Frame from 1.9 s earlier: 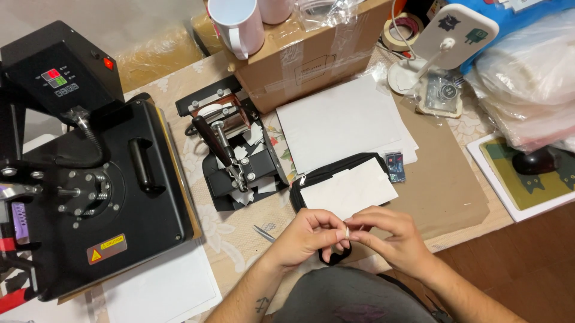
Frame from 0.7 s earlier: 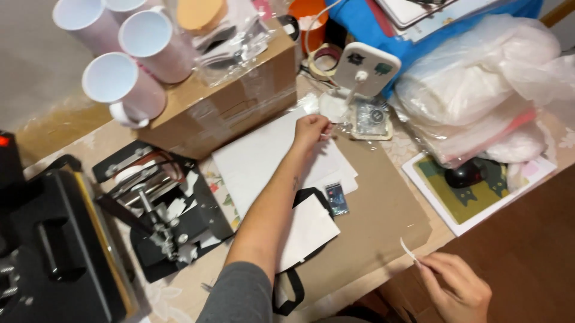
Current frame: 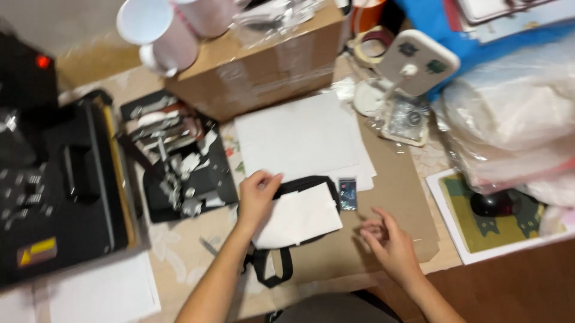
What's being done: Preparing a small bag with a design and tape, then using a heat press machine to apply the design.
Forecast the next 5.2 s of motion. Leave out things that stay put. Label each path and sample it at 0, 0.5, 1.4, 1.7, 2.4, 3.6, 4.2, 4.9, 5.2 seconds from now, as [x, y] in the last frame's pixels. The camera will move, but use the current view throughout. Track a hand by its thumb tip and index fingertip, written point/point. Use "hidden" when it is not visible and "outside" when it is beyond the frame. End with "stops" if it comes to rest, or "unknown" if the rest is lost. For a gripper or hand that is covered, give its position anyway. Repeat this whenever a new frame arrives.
thin strip of tape: [373, 216] [344, 181] [344, 182] [346, 176] [353, 179] [351, 188] [350, 187] [345, 185] [348, 182]
left hand: [280, 175]/[273, 185] [252, 230]/[242, 227] [225, 235]/[229, 215] [234, 239]/[230, 214] [253, 250]/[229, 217] [260, 231]/[254, 226] [286, 261]/[271, 239] [307, 258]/[298, 236] [307, 256]/[298, 238]
right hand: [363, 233]/[371, 208] [334, 208]/[351, 186] [331, 201]/[352, 186] [318, 208]/[354, 184] [319, 212]/[358, 185] [317, 217]/[354, 195] [319, 215]/[348, 193] [311, 217]/[348, 192] [315, 215]/[350, 190]

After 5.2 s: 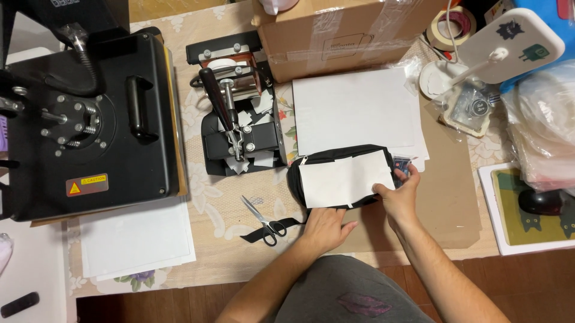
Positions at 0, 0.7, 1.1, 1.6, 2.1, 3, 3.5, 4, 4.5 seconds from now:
white transfer paper: [346, 180] [345, 177] [343, 174] [340, 173] [328, 158] [356, 134] [354, 133] [345, 133] [332, 146]
thin strip of tape: [412, 159] [366, 169] [340, 174] [343, 162] [353, 116] [373, 126] [370, 119] [357, 110] [356, 113]
left hand: [355, 226]/[343, 209] [339, 213]/[343, 199] [336, 199]/[341, 196] [335, 202]/[339, 200] [356, 217]/[352, 194] [338, 141]/[342, 134] [336, 139]/[343, 132] [335, 141]/[342, 135] [308, 167]/[312, 142]
right hand: [373, 187]/[411, 168] [378, 192]/[408, 171] [352, 194]/[347, 182] [357, 181]/[348, 167] [360, 154]/[359, 131] [350, 153]/[380, 136] [345, 142]/[373, 129] [341, 138]/[361, 123] [354, 145]/[363, 126]

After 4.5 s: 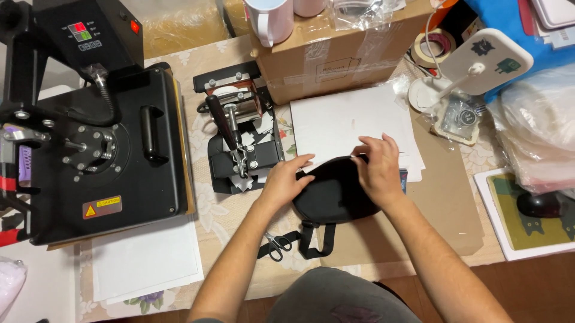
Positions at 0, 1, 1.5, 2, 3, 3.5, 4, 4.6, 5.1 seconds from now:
small black zippered bag with strap: [338, 190] [351, 184] [358, 190] [342, 179] [345, 201] [346, 200] [342, 201] stops
white transfer paper: [334, 159] [372, 179] [383, 181] [355, 163] [353, 196] [351, 197] [349, 202] stops
thin strip of tape: [354, 127] [407, 162] [430, 167] [392, 146] [401, 188] [412, 192] [406, 199] [399, 209] [392, 211]
left hand: [312, 178]/[315, 155] [334, 201]/[355, 188] [357, 207]/[371, 198] [373, 230]/[370, 207] [346, 185]/[352, 168] [374, 198]/[387, 190] [377, 203]/[383, 196] stops
right hand: [354, 156]/[361, 138] [394, 178]/[415, 163] [398, 190]/[433, 179] [372, 187]/[395, 160] [378, 213]/[405, 193] [390, 209]/[417, 199] [381, 213]/[411, 206] [377, 219]/[404, 214] [372, 220]/[396, 216]

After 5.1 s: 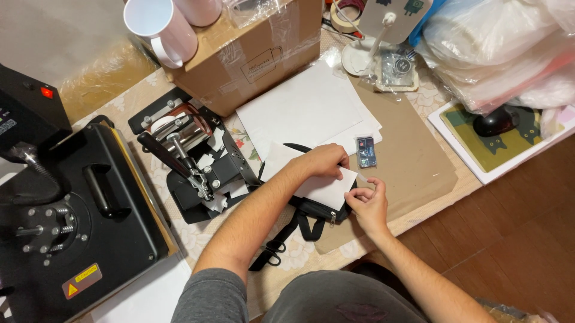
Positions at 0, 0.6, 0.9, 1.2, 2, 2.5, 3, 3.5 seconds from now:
white transfer paper: [321, 184] [312, 181] [309, 181] [307, 182] [306, 187] [306, 180] [311, 180] [313, 179]
left hand: [341, 179]/[345, 170] [316, 153]/[311, 157] [313, 157]/[313, 159] [308, 160]/[313, 165] [304, 174]/[311, 173] [307, 151]/[311, 147] [308, 156]/[312, 150] [311, 149]/[318, 143]

